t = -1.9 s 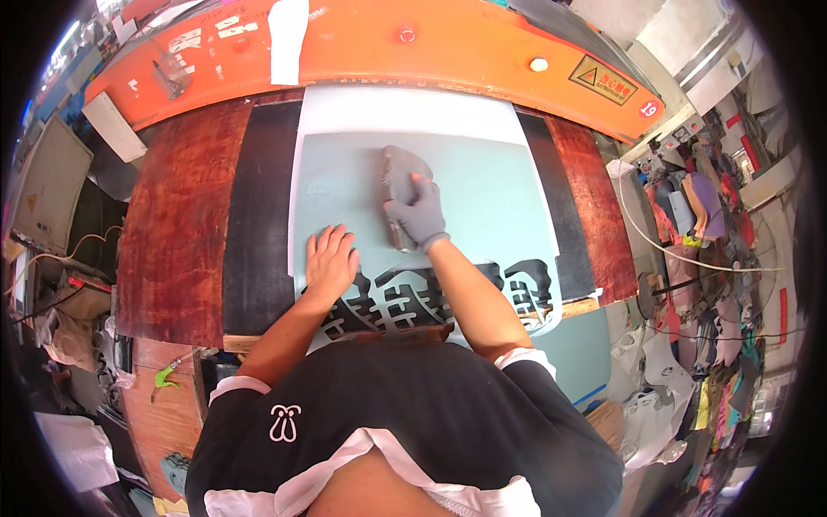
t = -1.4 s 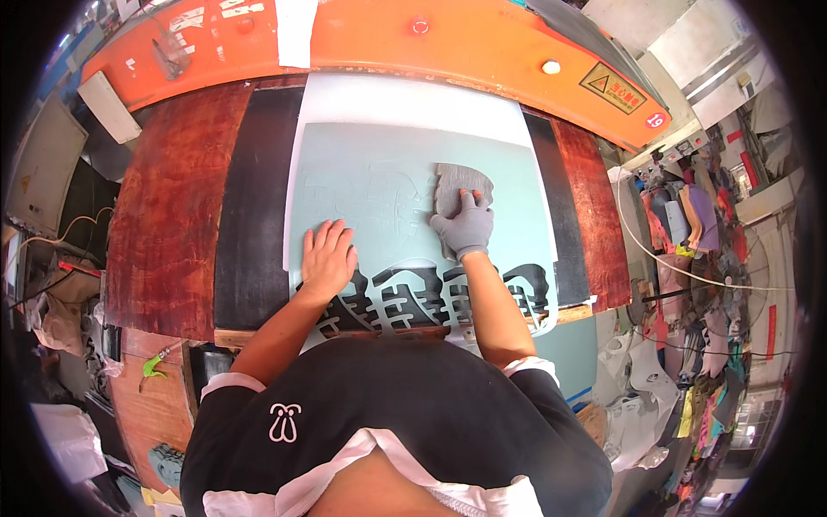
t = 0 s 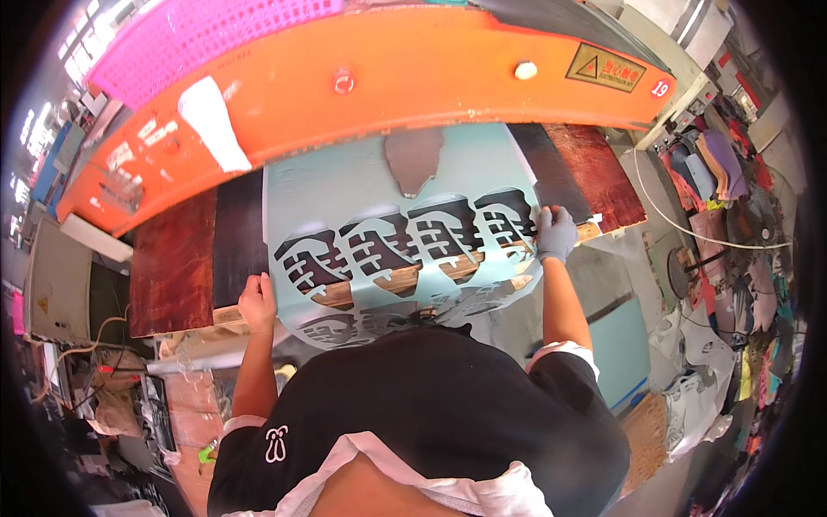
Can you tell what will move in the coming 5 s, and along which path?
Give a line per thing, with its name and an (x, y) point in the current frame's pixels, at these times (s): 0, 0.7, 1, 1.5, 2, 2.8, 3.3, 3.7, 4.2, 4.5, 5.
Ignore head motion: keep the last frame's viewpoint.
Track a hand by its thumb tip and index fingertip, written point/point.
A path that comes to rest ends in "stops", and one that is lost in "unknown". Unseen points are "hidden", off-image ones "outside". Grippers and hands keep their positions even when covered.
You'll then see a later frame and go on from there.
grey metal cutting die: (413, 155) (413, 155) (413, 155) (413, 155) (413, 155) (484, 293) (556, 287) (551, 299) (550, 307) (546, 313) (534, 331)
teal sheet with cut-out holes: (401, 226) (414, 267) (406, 272) (413, 277) (449, 337) (482, 419) stops
red wooden sliding press table with cutting pad: (381, 200) (403, 253) (396, 258) (394, 259) (427, 317) (455, 382) stops
left hand: (263, 275)/(263, 287) (257, 293)/(256, 304) (252, 292)/(249, 301) (264, 303)/(260, 316) (324, 398)/(322, 409) (461, 379)/(459, 360) (459, 386)/(457, 368) (454, 389)/(453, 371) (450, 392)/(450, 373) (448, 395)/(446, 375) (430, 398)/(430, 379)
right hand: (545, 210)/(552, 211) (557, 212)/(556, 208) (530, 218)/(533, 223) (542, 234)/(543, 239) (553, 296)/(564, 269) (471, 363)/(508, 320) (540, 337)/(575, 308) (533, 346)/(563, 310) (527, 349)/(560, 315) (522, 352)/(554, 317) (572, 367)/(584, 349)

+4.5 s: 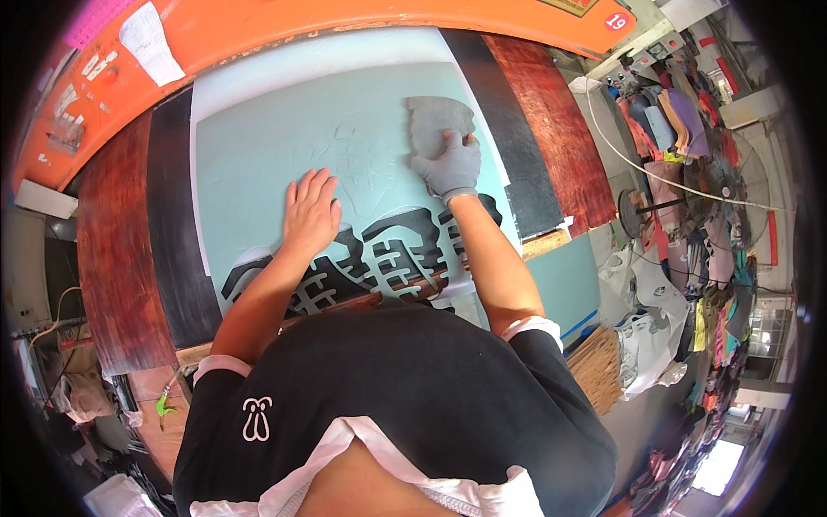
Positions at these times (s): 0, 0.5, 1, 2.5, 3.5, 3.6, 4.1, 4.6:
grey metal cutting die: (439, 132) (426, 144) (426, 144) (395, 166) (405, 196) (405, 196) hidden hidden
teal sheet with cut-out holes: (351, 187) (351, 187) (351, 187) (351, 187) (318, 264) (322, 277) (314, 277) (324, 302)
red wooden sliding press table with cutting pad: (336, 173) (336, 173) (336, 173) (336, 173) (300, 232) (305, 241) (312, 260) (328, 261)
left hand: (334, 205)/(332, 179) (316, 209)/(316, 186) (284, 227)/(283, 201) (291, 231)/(288, 206) (175, 334)/(178, 342) (175, 335)/(178, 343) (177, 341)/(175, 340) (161, 338)/(160, 346)
right hand: (413, 162)/(448, 134) (476, 192)/(487, 175) (408, 246)/(404, 225) (385, 226)/(405, 217) (477, 233)/(479, 235) (481, 222)/(478, 223) (476, 226)/(470, 221) (446, 246)/(448, 246)

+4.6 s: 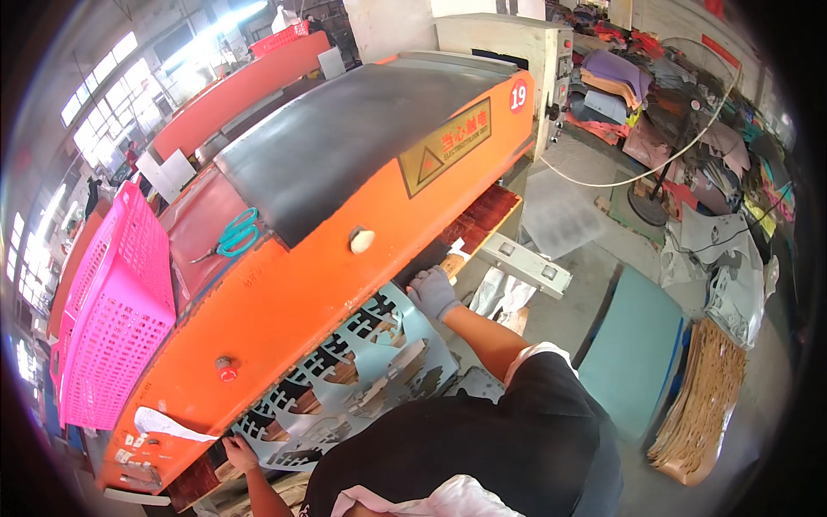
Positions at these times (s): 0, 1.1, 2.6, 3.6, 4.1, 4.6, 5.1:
grey metal cutting die: hidden (316, 268) (425, 239) stops
teal sheet with cut-out holes: (342, 377) (320, 357) (283, 341) (283, 341) (283, 341) (283, 341) (291, 342)
red wooden sliding press table with cutting pad: (342, 349) (313, 348) stops
left hand: (234, 434)/(235, 441) (226, 439)/(225, 446) (157, 368)/(147, 349) (136, 384)/(126, 374) (148, 357)/(142, 346) (176, 320)/(164, 311) (225, 384)/(218, 386)
right hand: (408, 290)/(415, 290) (319, 296)/(341, 262) (380, 288)/(388, 268) (365, 295)/(371, 280) (365, 296)/(370, 280) (369, 293)/(373, 277) (417, 272)/(422, 270)

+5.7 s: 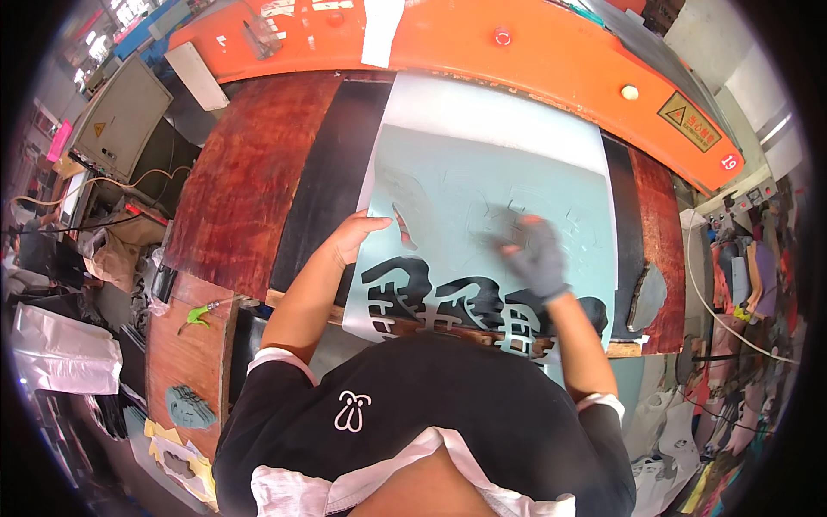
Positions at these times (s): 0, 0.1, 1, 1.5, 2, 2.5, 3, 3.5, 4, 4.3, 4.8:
bunch of teal cut-out shoe pieces: (410, 207) (410, 206) (455, 161) (525, 159) (462, 234) (478, 207) (531, 158) (527, 148) (502, 176) (553, 152) (527, 242)
left hand: (388, 222)/(398, 216) (388, 216)/(399, 213) (395, 205)/(383, 177) (403, 237)/(401, 220) (441, 261)/(454, 257) (433, 281)/(432, 272) (439, 254)/(437, 225) (438, 249)/(438, 220) (500, 203)/(498, 195) (447, 252)/(451, 245) (500, 296)/(495, 302)
right hand: (509, 250)/(525, 222) (442, 258)/(452, 219) (496, 132)/(485, 141) (533, 161)/(527, 162) (471, 237)/(465, 233) (495, 203)/(489, 212) (569, 134)/(558, 141) (558, 118)/(552, 133) (526, 166)/(521, 183) (598, 136)/(585, 143) (532, 257)/(534, 249)

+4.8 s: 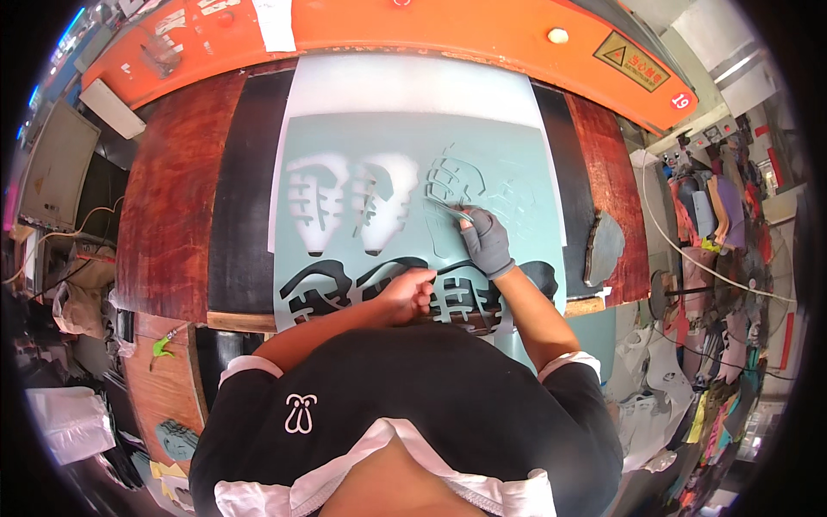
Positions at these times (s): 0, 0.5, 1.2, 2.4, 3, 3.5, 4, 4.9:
teal sheet with cut-out holes: (416, 239) (420, 238) (417, 225) stops
bunch of teal cut-out shoe pieces: (452, 211) (454, 209) (509, 111) (513, 224) (584, 149) (559, 169) (416, 231) (186, 237)
left hand: (433, 272)/(429, 278) (430, 250)/(446, 255) (430, 243)/(435, 223) (496, 261)/(504, 261) (481, 258)/(489, 229) (494, 211)/(489, 164) (424, 244)/(432, 219) (191, 277)/(192, 253)
right hand: (460, 226)/(460, 216) (460, 219)/(464, 210) (548, 91)/(546, 102) (515, 238)/(523, 225) (631, 139)/(617, 141) (613, 144)/(595, 149) (440, 221)/(442, 213) (562, 249)/(576, 249)

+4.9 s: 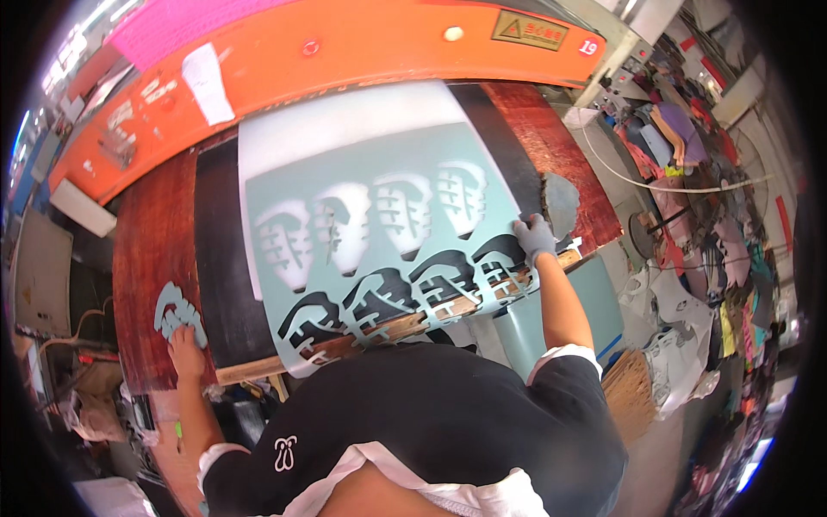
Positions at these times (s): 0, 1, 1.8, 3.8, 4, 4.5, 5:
teal sheet with cut-out holes: (388, 246) (394, 228) (539, 419) (421, 491) stops
left hand: (191, 351)/(186, 328) (268, 196)/(275, 202) (586, 336)/(580, 335) (512, 401)/(514, 394) (544, 397)/(544, 391) (531, 351)/(529, 353) (511, 379)/(502, 375)
right hand: (518, 222)/(532, 218) (552, 256)/(544, 255) outside (429, 504)/(423, 500) (466, 499)/(459, 498) (572, 442)/(566, 445) (539, 395)/(535, 402)

